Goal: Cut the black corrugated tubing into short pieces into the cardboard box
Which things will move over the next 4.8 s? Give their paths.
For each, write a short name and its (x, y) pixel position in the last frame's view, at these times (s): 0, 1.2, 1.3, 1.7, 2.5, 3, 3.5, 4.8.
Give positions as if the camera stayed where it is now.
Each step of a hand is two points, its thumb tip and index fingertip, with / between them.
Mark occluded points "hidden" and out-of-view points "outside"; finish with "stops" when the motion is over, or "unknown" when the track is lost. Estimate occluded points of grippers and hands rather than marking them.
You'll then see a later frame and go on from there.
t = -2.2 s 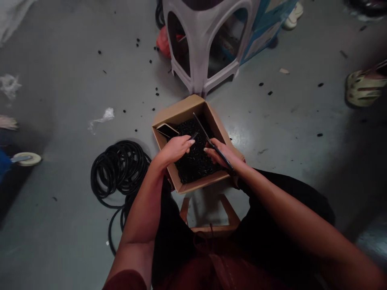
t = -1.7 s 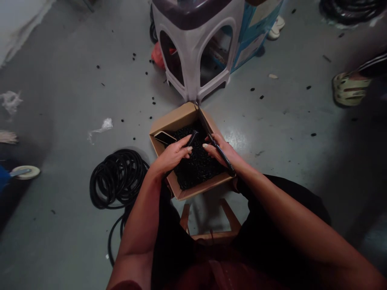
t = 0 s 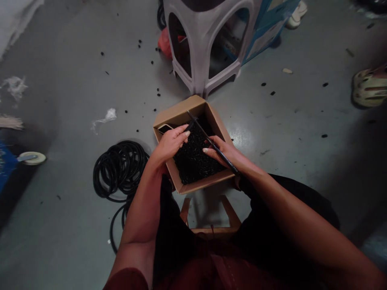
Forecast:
large black-handled scissors: (211, 143) (210, 148) (210, 148) (209, 147) (211, 146) (212, 148) (208, 151) (222, 125)
black corrugated tubing: (189, 127) (190, 137) (190, 137) (190, 138) (192, 136) (190, 138) (185, 138) (205, 137)
left hand: (189, 133)/(194, 127) (189, 142)/(192, 136) (189, 142)/(192, 137) (191, 141)/(194, 137) (192, 138)/(194, 136) (191, 141)/(193, 140) (185, 142)/(186, 144) (206, 148)/(213, 136)
right hand: (203, 151)/(204, 144) (205, 153)/(206, 148) (206, 153)/(206, 149) (207, 152)/(207, 148) (204, 154)/(206, 143) (207, 153)/(209, 150) (205, 156)/(207, 154) (210, 138)/(213, 129)

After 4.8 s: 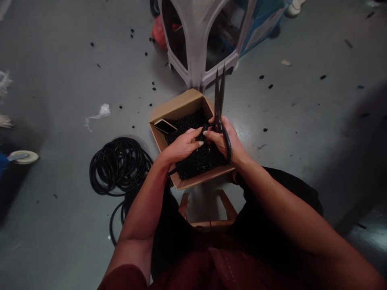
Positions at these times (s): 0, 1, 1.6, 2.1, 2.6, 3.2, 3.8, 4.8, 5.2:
large black-handled scissors: (219, 119) (214, 121) (204, 137) stops
black corrugated tubing: (202, 132) (184, 119) (179, 121) (182, 122) (182, 123) (183, 125) stops
left hand: (202, 144)/(209, 130) (182, 124)/(185, 115) (176, 126)/(181, 118) (178, 127)/(184, 119) (179, 128)/(185, 120) (180, 129)/(185, 122) (179, 131)/(187, 126) (184, 128)/(187, 127) (184, 128)/(184, 125)
right hand: (206, 133)/(210, 123) (203, 128)/(206, 125) (194, 145)/(199, 134) (195, 145)/(200, 134) (195, 146)/(200, 135) (196, 145)/(200, 138) (200, 145)/(199, 140) (200, 143)/(201, 134) (199, 142)/(202, 138)

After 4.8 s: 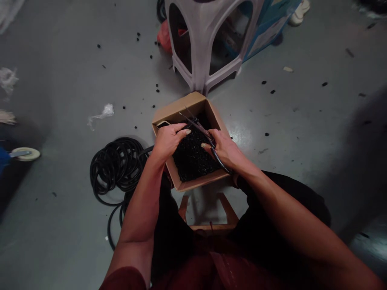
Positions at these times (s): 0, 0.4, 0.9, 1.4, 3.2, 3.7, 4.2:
large black-handled scissors: (209, 139) (208, 138) (205, 136) (204, 140) hidden hidden (216, 109)
black corrugated tubing: (187, 127) (187, 128) (188, 128) hidden (207, 133) (201, 132) (195, 131)

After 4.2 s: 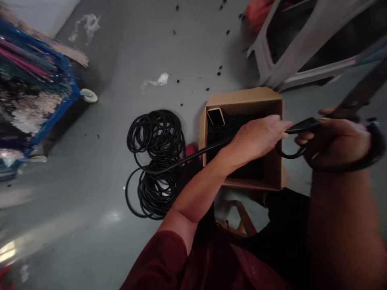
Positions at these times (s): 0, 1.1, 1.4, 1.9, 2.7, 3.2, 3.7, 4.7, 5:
large black-handled scissors: (351, 109) (315, 118) (316, 123) (314, 122) (314, 123) (306, 126) (295, 127) (289, 133) (290, 133)
black corrugated tubing: (298, 127) (306, 86) (309, 90) (308, 90) (305, 95) (294, 102) (288, 104) (276, 108) (271, 113)
left hand: (283, 134)/(285, 133) (307, 89)/(304, 89) (309, 94)/(307, 93) (309, 94)/(304, 94) (308, 99)/(302, 98) (293, 106)/(291, 104) (290, 106)/(287, 105) (279, 112)/(273, 111) (272, 119)/(275, 112)
right hand: (310, 116)/(302, 117) (303, 134)/(292, 119) (302, 138)/(292, 122) (301, 138)/(292, 120) (300, 138)/(293, 121) (296, 136)/(290, 131) (287, 136)/(285, 135) (283, 138)/(280, 138) (283, 137)/(280, 136)

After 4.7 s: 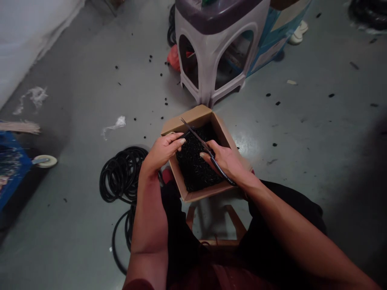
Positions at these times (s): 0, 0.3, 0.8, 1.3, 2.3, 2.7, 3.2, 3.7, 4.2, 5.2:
large black-handled scissors: (206, 147) (208, 147) (209, 152) (216, 142) (229, 127) (219, 138) (215, 142) (213, 143) stops
black corrugated tubing: (186, 136) (188, 138) (186, 140) (186, 137) (180, 124) (184, 123) (189, 129) (189, 130) (190, 134) (193, 136)
left hand: (185, 140)/(188, 136) (188, 143)/(192, 136) (186, 145)/(191, 139) (187, 142)/(191, 139) (185, 124)/(186, 120) (185, 129)/(187, 122) (188, 135)/(190, 125) (189, 136)/(190, 127) (189, 139)/(193, 132) (192, 141)/(196, 134)
right hand: (202, 154)/(205, 152) (203, 153)/(206, 150) (203, 154)/(207, 152) (208, 147)/(213, 148) (222, 136)/(222, 136) (210, 147)/(213, 139) (208, 152)/(211, 146) (208, 154)/(210, 147) stops

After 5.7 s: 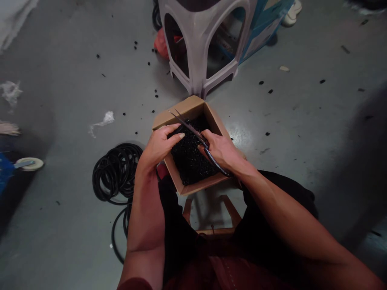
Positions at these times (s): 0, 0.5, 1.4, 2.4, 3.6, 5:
large black-handled scissors: (201, 139) (201, 137) (204, 137) (201, 141) (204, 141) (212, 121)
black corrugated tubing: (180, 129) (182, 128) (184, 127) (182, 128) (181, 135) (189, 134)
left hand: (182, 134)/(185, 126) (183, 128)/(187, 139) (183, 131)/(185, 125) (181, 131)/(184, 126) (187, 140)/(187, 144) (194, 142)/(199, 133)
right hand: (201, 146)/(200, 142) (200, 145)/(200, 140) (198, 146)/(203, 139) (200, 146)/(202, 144) (200, 150)/(202, 145) (202, 138)/(205, 128)

